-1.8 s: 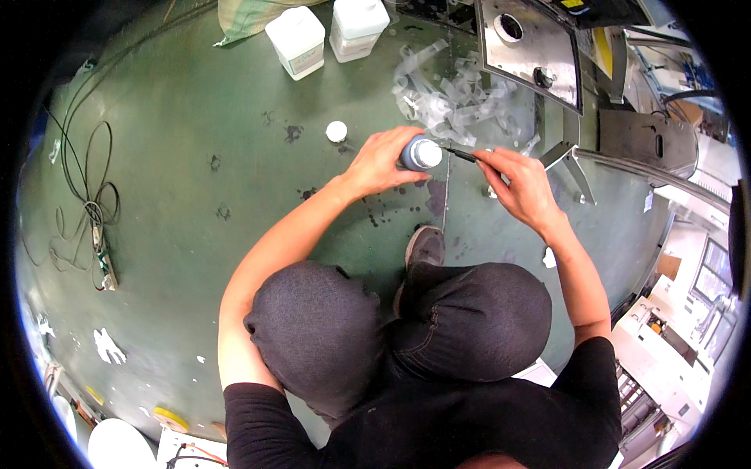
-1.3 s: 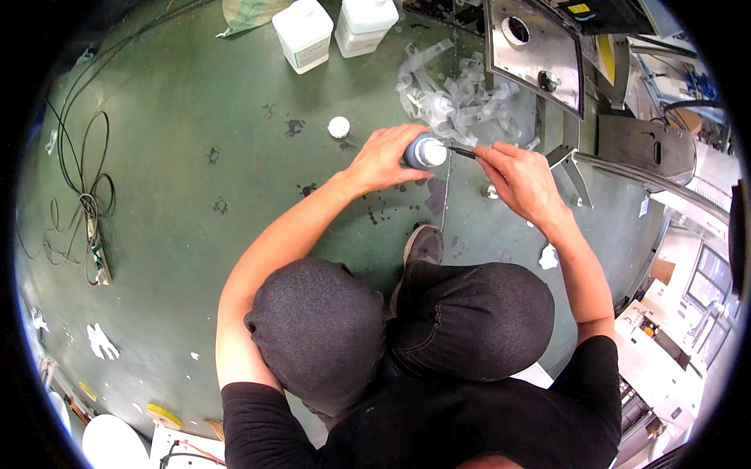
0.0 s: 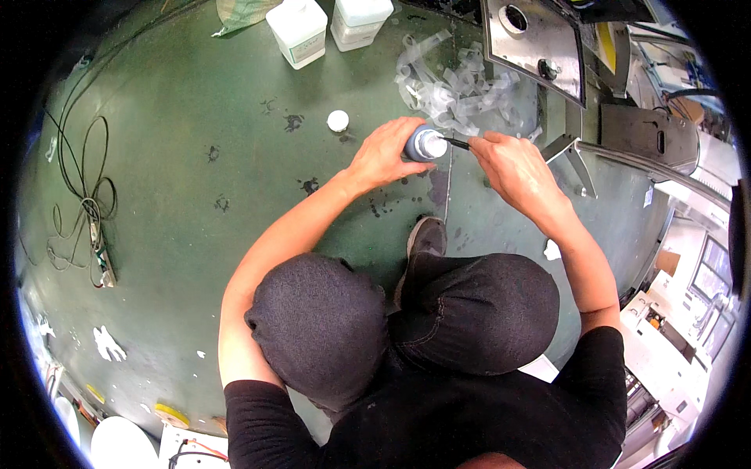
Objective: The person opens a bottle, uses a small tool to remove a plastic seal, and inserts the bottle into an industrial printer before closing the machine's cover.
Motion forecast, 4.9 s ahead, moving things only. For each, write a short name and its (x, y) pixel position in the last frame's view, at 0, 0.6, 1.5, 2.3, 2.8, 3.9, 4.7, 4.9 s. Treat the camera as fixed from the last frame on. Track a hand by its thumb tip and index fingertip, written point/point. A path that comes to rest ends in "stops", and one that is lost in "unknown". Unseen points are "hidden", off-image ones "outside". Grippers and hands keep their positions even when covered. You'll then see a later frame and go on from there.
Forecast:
blue-gray ink bottle: (424, 144) (422, 146) (423, 152) (422, 156) stops
thin black utility knife: (462, 144) (461, 149) (460, 154) (462, 158) (459, 159) stops
left hand: (429, 167)/(425, 123) (429, 168)/(421, 124) (425, 171)/(418, 128) (430, 174)/(426, 133) (419, 177)/(427, 136) stops
right hand: (483, 153)/(483, 149) (479, 157)/(483, 156) (477, 162)/(480, 160) (479, 167)/(485, 169) (478, 168)/(484, 171) stops

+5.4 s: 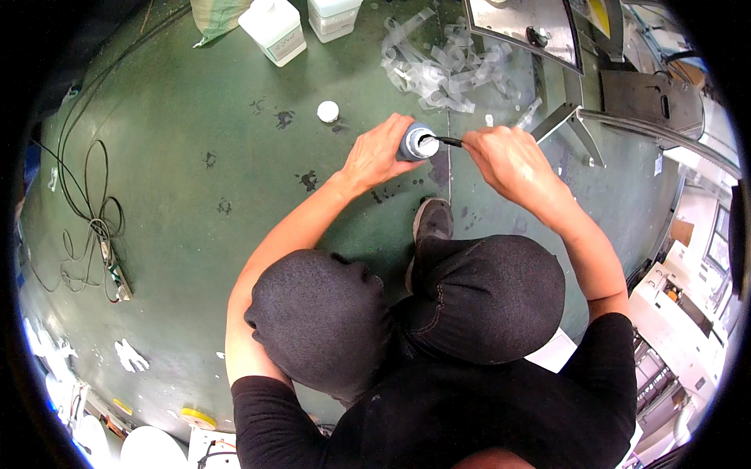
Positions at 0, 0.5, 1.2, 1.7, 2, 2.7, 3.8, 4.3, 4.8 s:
blue-gray ink bottle: (417, 143) (417, 144) (415, 145) (414, 145) (414, 145) (412, 146) (398, 143) (372, 104) (497, 70)
thin black utility knife: (455, 142) (461, 148) (456, 150) (459, 150) (458, 142) (458, 144) (449, 126) stops
left hand: (420, 160)/(415, 124) (421, 160)/(414, 124) (415, 164)/(420, 123) (416, 163)/(416, 126) (415, 164)/(417, 126) (413, 165)/(415, 124) (410, 160)/(400, 117) (385, 129)/(379, 75) (512, 101)/(523, 42)
right hand: (472, 150)/(481, 151) (473, 151)/(480, 153) (472, 160)/(475, 160) (472, 152)/(478, 154) (473, 145)/(464, 135) (477, 152)/(459, 136) (454, 138)/(454, 128) (444, 128)/(448, 117) (470, 97)/(514, 48)

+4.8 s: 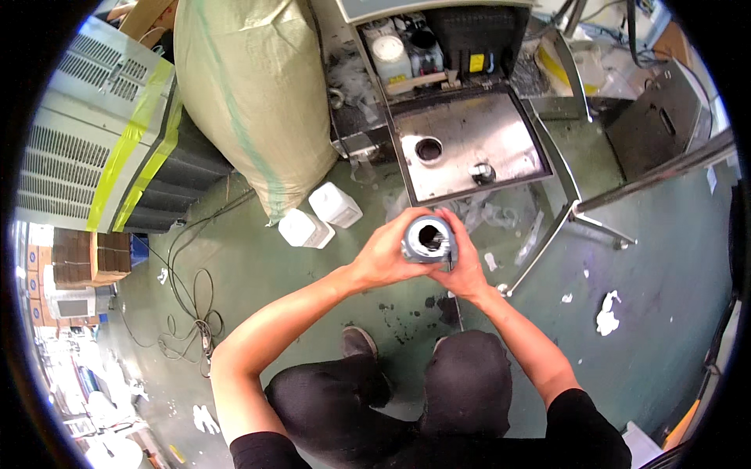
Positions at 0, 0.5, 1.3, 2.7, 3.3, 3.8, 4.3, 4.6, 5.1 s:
blue-gray ink bottle: (427, 240) (484, 150) (469, 74) (485, 70) (489, 64) stops
left hand: (437, 265)/(433, 212) (470, 182)/(449, 118) (419, 373)/(427, 333) (409, 388)/(422, 348) (411, 386)/(422, 348) (410, 386)/(423, 349) (410, 386)/(423, 348) (411, 383)/(417, 351) (410, 386)/(423, 347)
right hand: (424, 263)/(446, 209) (456, 166)/(474, 142) (452, 79)/(475, 67) (468, 79)/(489, 66) (475, 75)/(496, 61) stops

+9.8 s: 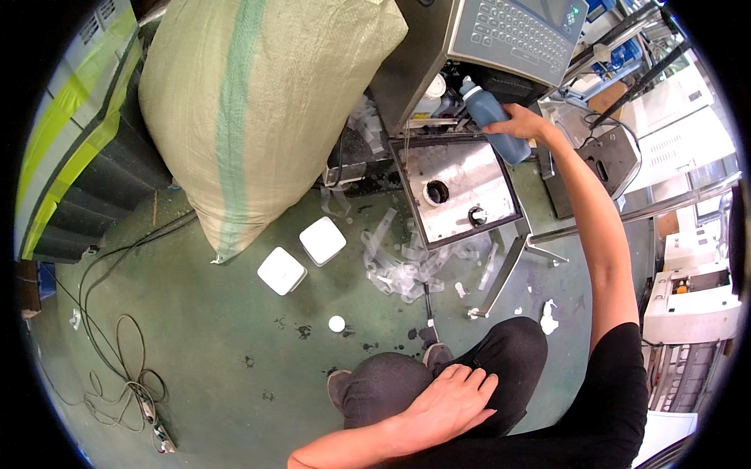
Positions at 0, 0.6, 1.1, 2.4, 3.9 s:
blue-gray ink bottle: (494, 122) (483, 128) (489, 126) (482, 129) (477, 136)
right hand: (486, 131)/(496, 117) (472, 135)/(485, 121) (479, 135)/(490, 122) (473, 137)/(489, 122) (467, 141)/(484, 132)

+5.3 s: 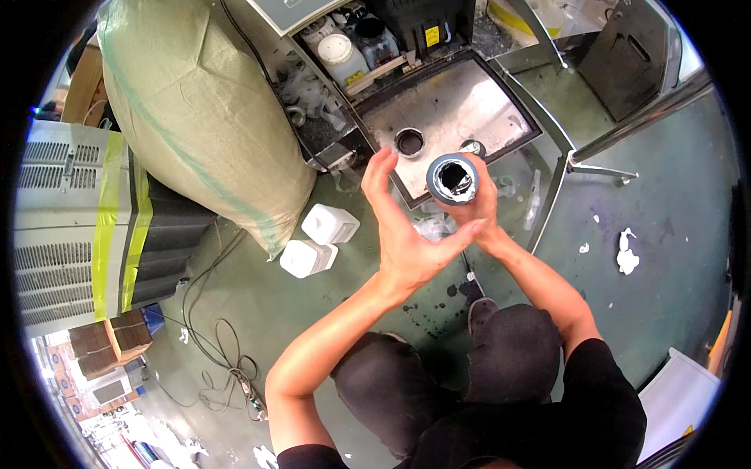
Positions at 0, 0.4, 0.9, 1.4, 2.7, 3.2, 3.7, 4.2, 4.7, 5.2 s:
blue-gray ink bottle: (453, 179) (451, 185) (455, 187) (450, 195) (445, 200) (498, 222) (494, 256) (446, 252) (435, 251) (427, 252)
round white bottle cap: (371, 291) (371, 291) (371, 291) (371, 291) (371, 291) (371, 291) (376, 288) (385, 251) (408, 266) (408, 262)
left hand: (468, 215)/(388, 152) (480, 230)/(405, 170) (480, 271)/(434, 293) (469, 317)/(424, 382) (444, 216)/(378, 163) (376, 214)/(374, 204) (381, 298)/(372, 278) (393, 266)/(385, 235) (412, 280)/(416, 243) (414, 282)/(416, 246)
right hand: (437, 192)/(456, 157) (436, 194)/(455, 158) (434, 196)/(457, 159) (433, 198)/(453, 159) (424, 206)/(448, 167) (474, 231)/(496, 196) (473, 264)/(490, 232) (440, 265)/(444, 231) (429, 266)/(428, 230) (428, 269)/(422, 228)

